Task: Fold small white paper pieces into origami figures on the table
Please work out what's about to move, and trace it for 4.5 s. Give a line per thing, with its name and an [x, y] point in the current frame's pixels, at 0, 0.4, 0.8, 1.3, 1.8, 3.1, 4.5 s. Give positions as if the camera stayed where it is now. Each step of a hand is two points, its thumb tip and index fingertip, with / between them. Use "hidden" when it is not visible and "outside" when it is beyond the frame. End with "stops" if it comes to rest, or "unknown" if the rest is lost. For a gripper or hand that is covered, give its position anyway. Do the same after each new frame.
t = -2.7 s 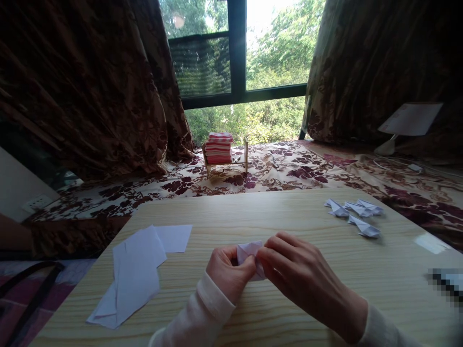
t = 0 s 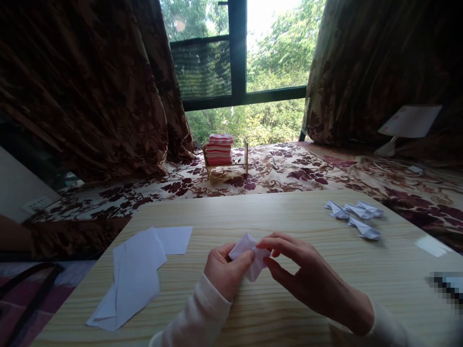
left hand: [258, 252]/[258, 253] [256, 249]/[259, 253] [257, 252]/[262, 259] [257, 253]/[260, 262] [257, 256]/[258, 274] [261, 256]/[263, 267] [251, 239]/[263, 253]
right hand: [271, 258]/[257, 247] [270, 257]/[256, 252] [268, 257]/[261, 260] [269, 258]/[261, 261] [265, 257]/[262, 263] [265, 253]/[266, 264] [266, 242]/[270, 260]

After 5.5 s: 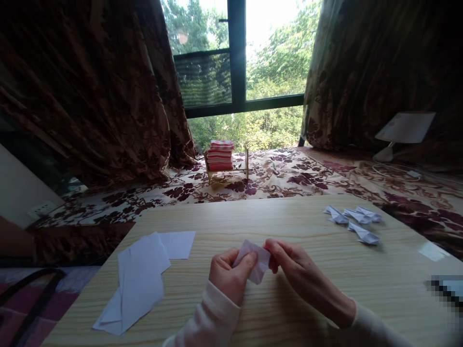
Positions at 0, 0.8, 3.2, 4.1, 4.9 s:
partly folded white origami paper: [252, 261] [255, 265] [253, 250] [247, 257] [253, 263]
left hand: [258, 254]/[262, 260] [262, 264]/[262, 276] [243, 239]/[254, 253] [249, 244]/[252, 246] [255, 249]/[260, 257]
right hand: [265, 242]/[272, 267] [261, 259]/[264, 272] [259, 254]/[265, 268] [268, 259]/[256, 251] [266, 260]/[262, 265]

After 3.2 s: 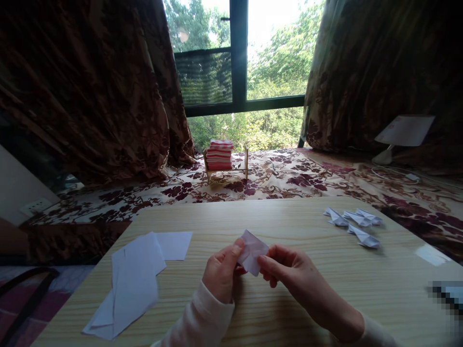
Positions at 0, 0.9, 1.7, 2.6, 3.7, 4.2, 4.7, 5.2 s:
partly folded white origami paper: [252, 253] [245, 260] [251, 266] [256, 268] [257, 272] [250, 259] [255, 266] [254, 266]
left hand: [242, 241]/[252, 256] [247, 246]/[250, 248] [254, 252]/[258, 260] [261, 258]/[265, 268] [261, 268]/[266, 280] [259, 258]/[259, 269] [262, 268]/[266, 279] [265, 272]/[271, 278]
right hand: [257, 258]/[263, 272] [267, 263]/[255, 254] [265, 264]/[261, 268] [266, 260]/[268, 268] [263, 257]/[274, 278] [262, 255]/[267, 271] [265, 261]/[263, 262] [266, 265]/[261, 267]

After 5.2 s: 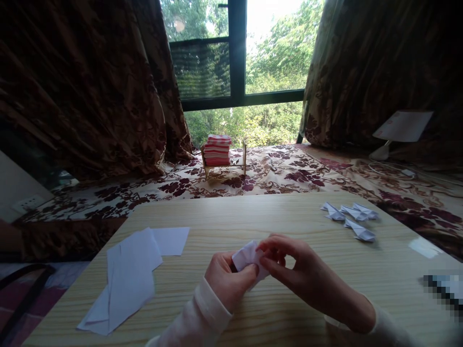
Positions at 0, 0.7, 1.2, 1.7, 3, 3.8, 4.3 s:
left hand: [262, 266]/[268, 272] [257, 259]/[259, 264] [255, 255]/[256, 267] [257, 257]/[260, 271] [252, 248]/[256, 261] [260, 255]/[265, 266] [257, 253]/[260, 260]
right hand: [262, 260]/[258, 261] [266, 261]/[259, 269] [268, 258]/[253, 261] [259, 261]/[265, 270] [265, 245]/[267, 261] [264, 244]/[279, 268] [271, 238]/[268, 249]

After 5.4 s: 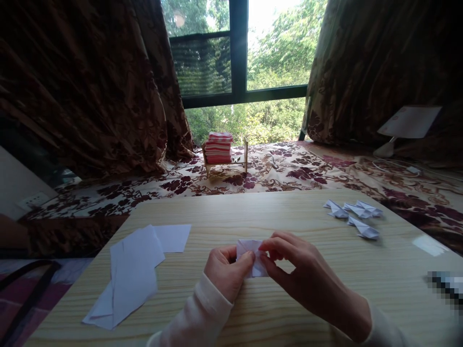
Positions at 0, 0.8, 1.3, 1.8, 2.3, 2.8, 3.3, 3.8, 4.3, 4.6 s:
partly folded white origami paper: [252, 258] [252, 257] [245, 254] [252, 256] [252, 241] [248, 252] [247, 253] [250, 258] stops
left hand: [257, 253]/[262, 256] [258, 249]/[260, 254] [253, 246]/[256, 250] [255, 250]/[260, 254] [251, 240]/[254, 249] [253, 245]/[256, 252] [255, 245]/[257, 251] [258, 252]/[261, 262] [263, 254]/[267, 263] [261, 257]/[266, 263]
right hand: [265, 255]/[262, 258] [265, 262]/[259, 265] [268, 253]/[258, 257] [259, 251]/[262, 265] [258, 246]/[265, 262] [267, 258]/[258, 242] [267, 255]/[256, 251] [266, 255]/[262, 259] [265, 252]/[264, 260] [265, 249]/[264, 257]

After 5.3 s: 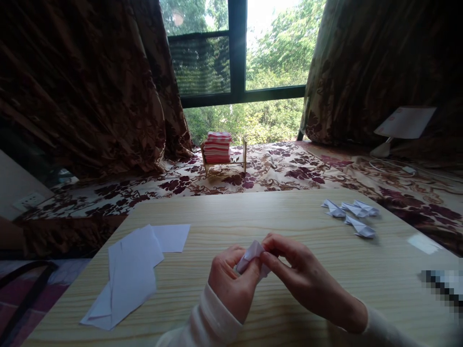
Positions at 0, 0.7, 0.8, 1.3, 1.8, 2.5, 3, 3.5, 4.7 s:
partly folded white origami paper: [252, 259] [258, 255] [259, 255] [255, 261] [254, 254] [253, 256] [255, 258] [259, 253] [247, 247]
left hand: [262, 256]/[261, 278] [254, 242]/[262, 264] [258, 246]/[264, 264] [266, 258]/[269, 269] [261, 251]/[266, 255] [257, 246]/[257, 245] [265, 251]/[264, 251] unknown
right hand: [259, 253]/[260, 265] [264, 240]/[267, 256] [265, 239]/[268, 256] [259, 251]/[260, 264] [270, 229]/[269, 255] [264, 244]/[277, 266] [260, 250]/[266, 265] [268, 237]/[274, 257] [264, 262]/[255, 258]

